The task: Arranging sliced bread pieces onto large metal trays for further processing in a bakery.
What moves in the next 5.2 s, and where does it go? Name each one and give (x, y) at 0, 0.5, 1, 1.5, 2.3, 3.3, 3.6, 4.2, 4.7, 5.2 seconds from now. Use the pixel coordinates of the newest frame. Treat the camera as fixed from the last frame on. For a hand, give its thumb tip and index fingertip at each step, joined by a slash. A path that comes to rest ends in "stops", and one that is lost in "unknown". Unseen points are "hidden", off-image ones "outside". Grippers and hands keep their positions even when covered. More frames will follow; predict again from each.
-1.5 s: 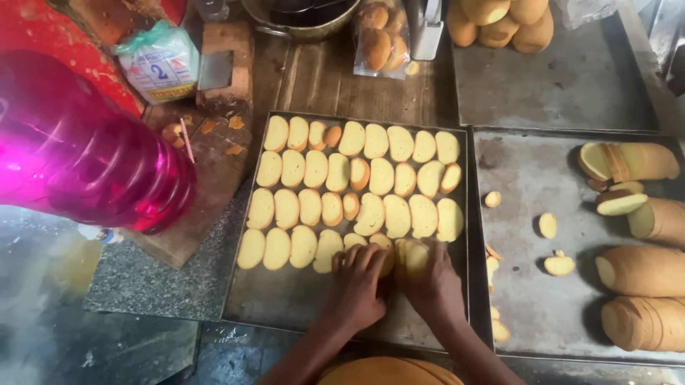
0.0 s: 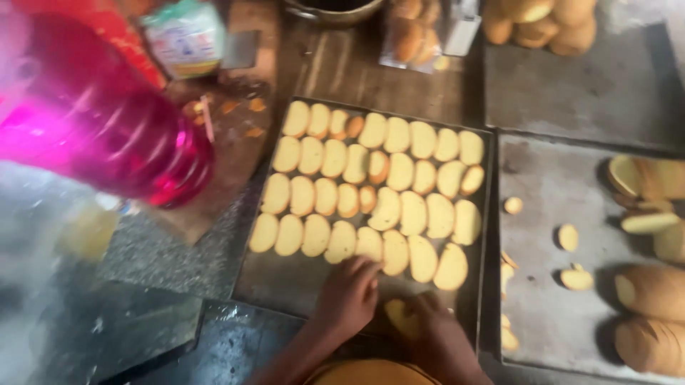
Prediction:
small handful of bread slices: (401, 314) (252, 263) (241, 271) stops
large stack of bread slices: (644, 291) (644, 291) (644, 291) (662, 290) (297, 283) (281, 285) (287, 291) (289, 293) (299, 291) (332, 295)
left hand: (373, 284)/(377, 265) (268, 307)/(246, 271) (352, 258)/(352, 216) (533, 288)/(555, 257) (267, 285)/(256, 261) (263, 287)/(263, 268) (274, 307)/(277, 269) (278, 312)/(275, 265) (294, 313)/(293, 271) (326, 319)/(330, 271)
right hand: (391, 331)/(404, 304) (272, 291)/(262, 263) (556, 252)/(568, 235) (613, 297)/(665, 275) (311, 283)/(308, 256) (313, 297)/(329, 264) (313, 305)/(331, 270) (305, 296)/(328, 268) (312, 295)/(338, 269) (341, 305)/(368, 279)

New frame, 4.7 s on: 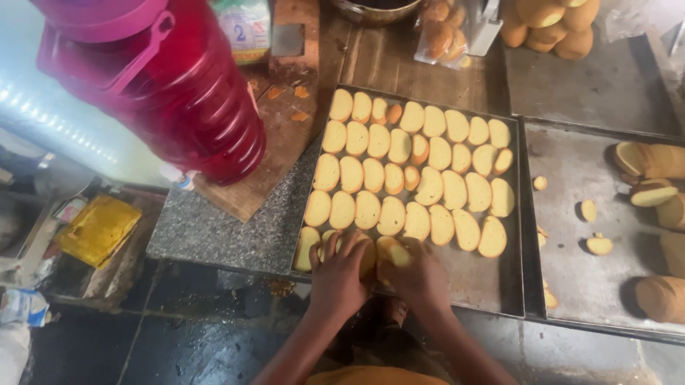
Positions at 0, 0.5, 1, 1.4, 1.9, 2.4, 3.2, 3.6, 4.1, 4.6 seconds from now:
small handful of bread slices: (306, 248) (306, 248) (306, 248) (306, 248) (306, 248) (306, 248) (306, 248) (306, 248) (306, 248) (286, 257)
large stack of bread slices: (381, 255) (409, 258) (434, 262) (469, 266) (478, 261) (470, 267) hidden hidden hidden hidden
short stack of bread slices: (651, 296) (651, 296) (651, 296) (651, 296) (653, 281) (615, 263) (512, 274) (504, 277) hidden hidden
left hand: (367, 282)/(366, 242) (397, 284)/(398, 240) (417, 285)/(420, 243) (452, 291)/(464, 245) (468, 284)/(473, 251) (464, 289)/(471, 262) (499, 305)/(496, 262) (475, 298)/(495, 255) (415, 238)/(412, 229) (294, 209)/(282, 231)
right hand: (384, 262)/(403, 240) (408, 272)/(429, 248) (434, 265)/(449, 256) (470, 274)/(475, 269) (636, 288)/(654, 282) (595, 277)/(616, 254) (503, 274)/(517, 266) (500, 271)/(510, 268) (522, 271)/(522, 262) (517, 259)/(525, 257)

